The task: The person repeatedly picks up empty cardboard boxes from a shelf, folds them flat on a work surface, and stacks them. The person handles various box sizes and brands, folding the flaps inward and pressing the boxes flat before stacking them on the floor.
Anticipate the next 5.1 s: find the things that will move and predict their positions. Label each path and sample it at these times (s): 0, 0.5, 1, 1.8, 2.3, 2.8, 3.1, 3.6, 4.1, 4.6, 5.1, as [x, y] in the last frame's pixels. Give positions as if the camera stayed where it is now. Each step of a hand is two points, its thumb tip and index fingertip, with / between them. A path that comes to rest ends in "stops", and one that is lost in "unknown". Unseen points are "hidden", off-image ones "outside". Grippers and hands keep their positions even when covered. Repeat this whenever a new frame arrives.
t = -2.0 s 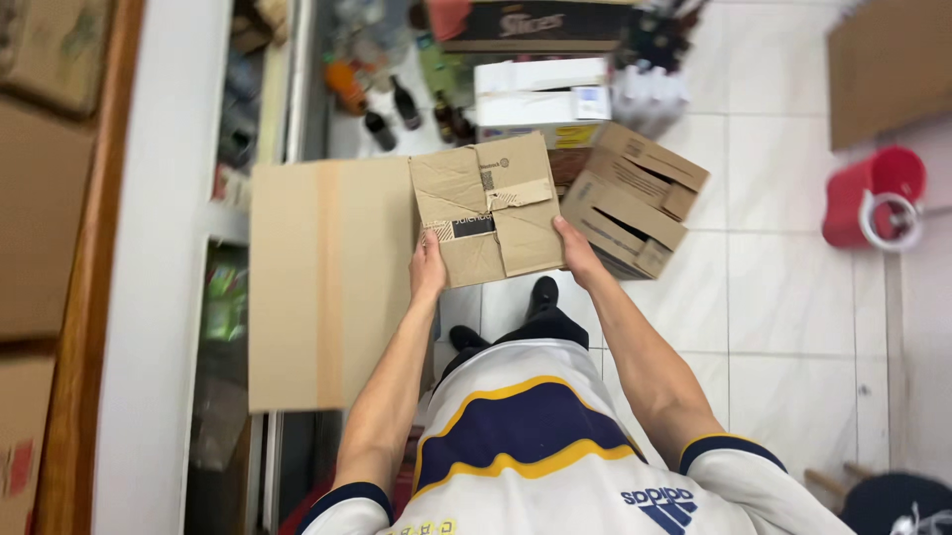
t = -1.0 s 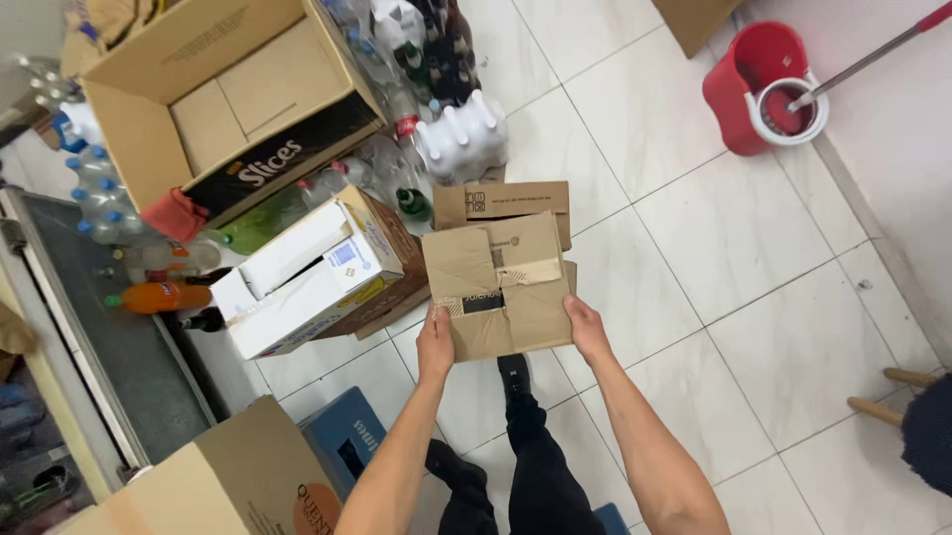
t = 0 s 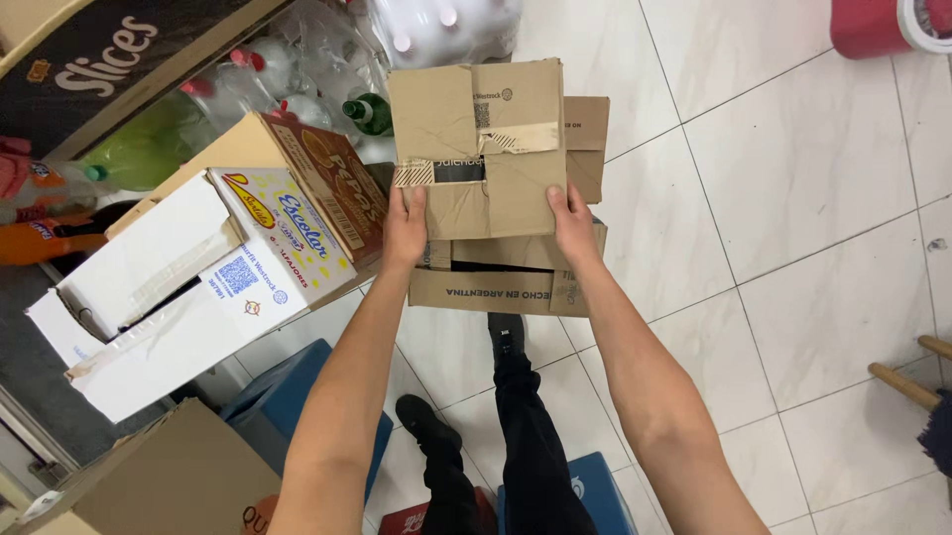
left hand: [417, 178]/[398, 162] [427, 186]/[406, 168] [427, 209]/[406, 194] [428, 250]/[399, 230] [419, 336]/[398, 313] [424, 444]/[402, 407] outside outside outside outside unknown
right hand: [547, 182]/[559, 175] [541, 191]/[556, 171] [535, 210]/[554, 189] [543, 225]/[566, 209] [543, 218]/[571, 194] [518, 398]/[515, 394] [447, 480]/[468, 491] outside outside unknown

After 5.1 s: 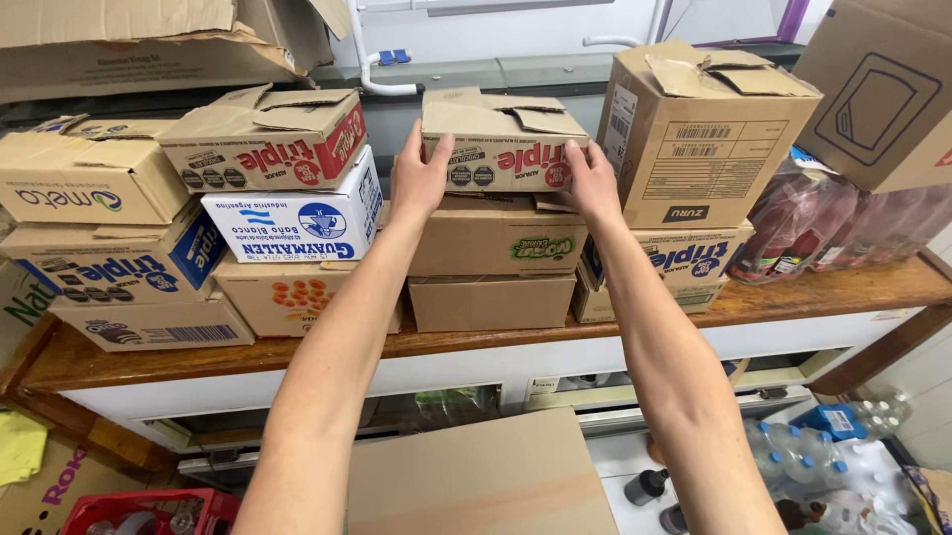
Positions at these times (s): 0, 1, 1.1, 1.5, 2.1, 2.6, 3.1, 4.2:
cardboard box with red Triple logo: [503, 143] [495, 497] [495, 514] outside outside outside [496, 526] [500, 518]
left hand: [450, 135]/[418, 124] outside/[420, 516] outside/[430, 533] outside outside/[424, 502] [408, 520]/[423, 524] [386, 502]/[426, 516] [471, 516]/[429, 469]
right hand: [566, 137]/[575, 132] outside/[568, 513] outside/[565, 525] outside outside/[537, 526] outside/[550, 533] [593, 513]/[560, 522] outside/[560, 494]

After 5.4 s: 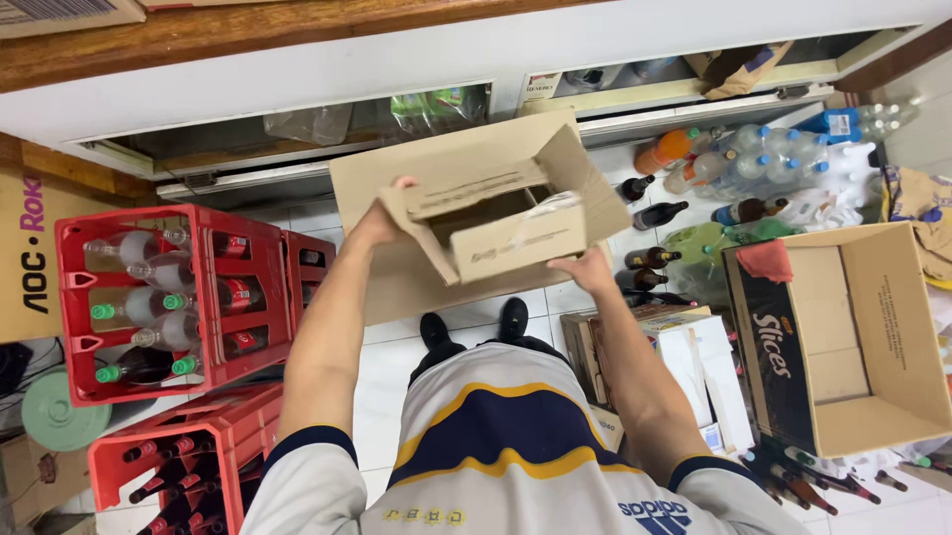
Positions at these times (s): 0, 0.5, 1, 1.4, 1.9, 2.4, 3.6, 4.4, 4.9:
cardboard box with red Triple logo: [494, 211] [496, 206] [468, 220] [340, 248] [168, 293] [124, 293] [116, 288] stops
left hand: [426, 234]/[419, 178] [415, 199]/[388, 194] [384, 238]/[356, 214] [235, 291]/[189, 278] [72, 328]/[9, 319] [101, 309]/[58, 297] [309, 233]/[299, 201] outside outside
right hand: [544, 264]/[557, 246] [568, 227]/[582, 219] [564, 220]/[567, 211] [451, 225]/[447, 214] [274, 264]/[286, 259] [189, 295]/[202, 240] [417, 238]/[429, 224] outside outside

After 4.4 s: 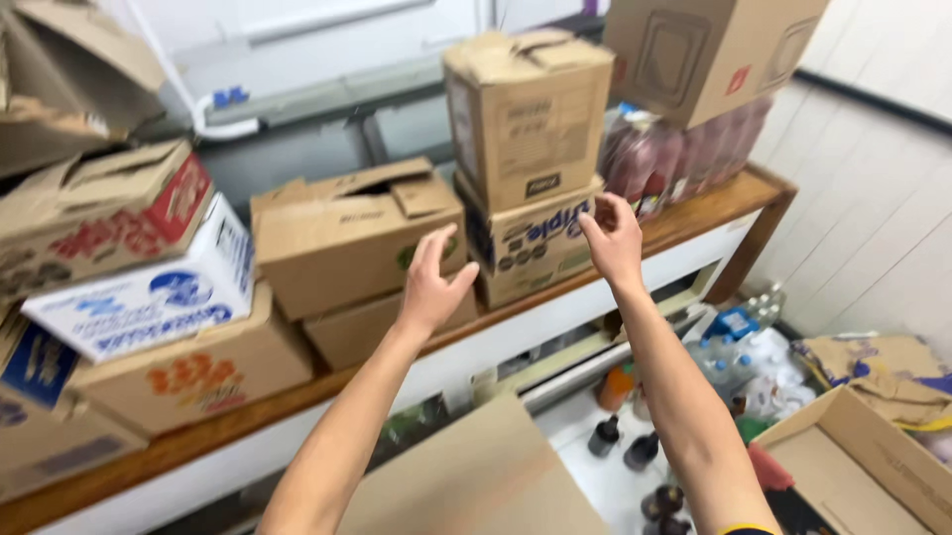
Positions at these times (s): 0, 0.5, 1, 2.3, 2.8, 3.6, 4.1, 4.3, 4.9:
brown ZURU cardboard box: [528, 119] [530, 117] [583, 86] [452, 505] [454, 510] [452, 510] [453, 506] [451, 507] [457, 486]
left hand: [474, 269]/[454, 228] [528, 142]/[476, 114] [555, 154]/[500, 103] outside outside [423, 501]/[385, 483] [329, 529]/[367, 503] [349, 516]/[378, 528] [351, 510]/[377, 501]
right hand: [580, 218]/[596, 197] [577, 132]/[608, 100] [633, 149]/[675, 104] outside/[525, 526] outside/[523, 513] [486, 531]/[493, 463] [522, 505]/[498, 467] [519, 456]/[507, 464] [518, 445]/[496, 443]

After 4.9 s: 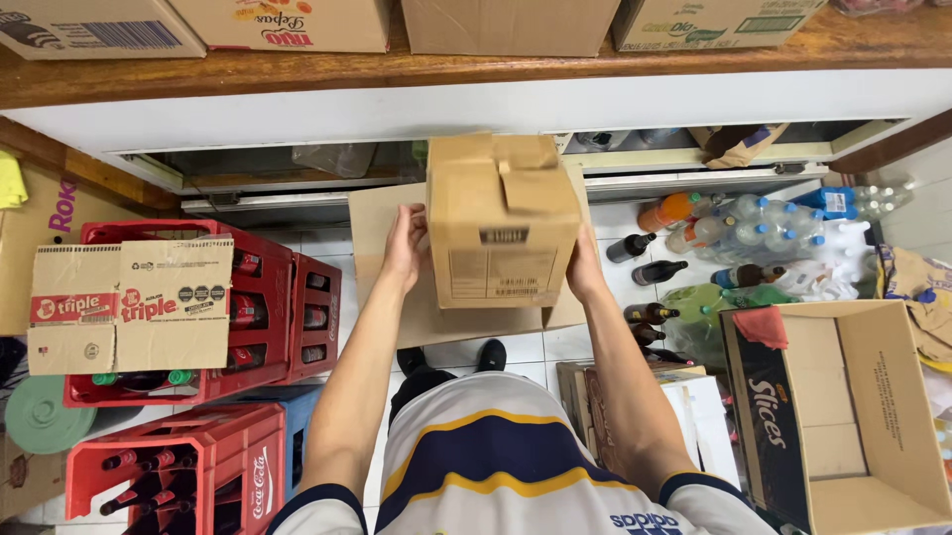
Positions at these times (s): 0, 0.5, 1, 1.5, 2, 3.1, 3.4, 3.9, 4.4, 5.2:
brown ZURU cardboard box: [500, 226] [493, 228] [490, 226] [476, 230] [501, 230] [504, 228] [509, 215] [474, 199] [261, 225] [139, 308]
left hand: [400, 203]/[424, 207] [460, 216]/[415, 175] [498, 216]/[430, 161] [472, 210]/[413, 170] [441, 183]/[407, 154] [416, 215]/[398, 194] [419, 213]/[400, 200] [378, 239]/[365, 226] [157, 292]/[126, 283] [110, 384]/[132, 391]
right hand: [578, 214]/[553, 204] [574, 240]/[571, 211] [489, 273]/[548, 203] [512, 267]/[544, 199] [587, 237]/[567, 202] [584, 257]/[593, 249] [580, 241]/[590, 235] [568, 219]/[578, 204] [354, 222]/[356, 214] [144, 213]/[127, 190]

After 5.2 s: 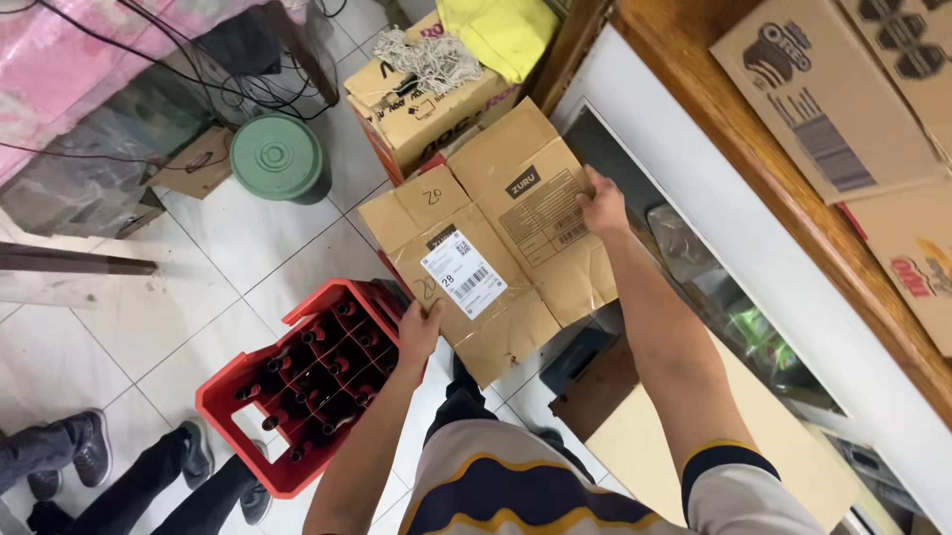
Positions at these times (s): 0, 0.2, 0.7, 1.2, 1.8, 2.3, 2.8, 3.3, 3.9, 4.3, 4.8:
brown ZURU cardboard box: [491, 242] [484, 237] [490, 245] [565, 293] stops
wide cardboard box with green logo: hidden hidden hidden hidden outside outside outside outside [845, 512] [777, 500] [795, 521]
left hand: [443, 297]/[435, 303] [443, 309]/[427, 332] [494, 301]/[478, 255] [535, 305]/[520, 257] [798, 449]/[809, 412] outside outside outside [796, 479]/[781, 445] [730, 491]/[729, 445] [824, 522]/[809, 442]
right hand: [579, 194]/[587, 165] [565, 192]/[573, 159] [505, 258]/[527, 205] [564, 286]/[587, 264] [885, 529]/[911, 532] outside outside outside outside outside outside

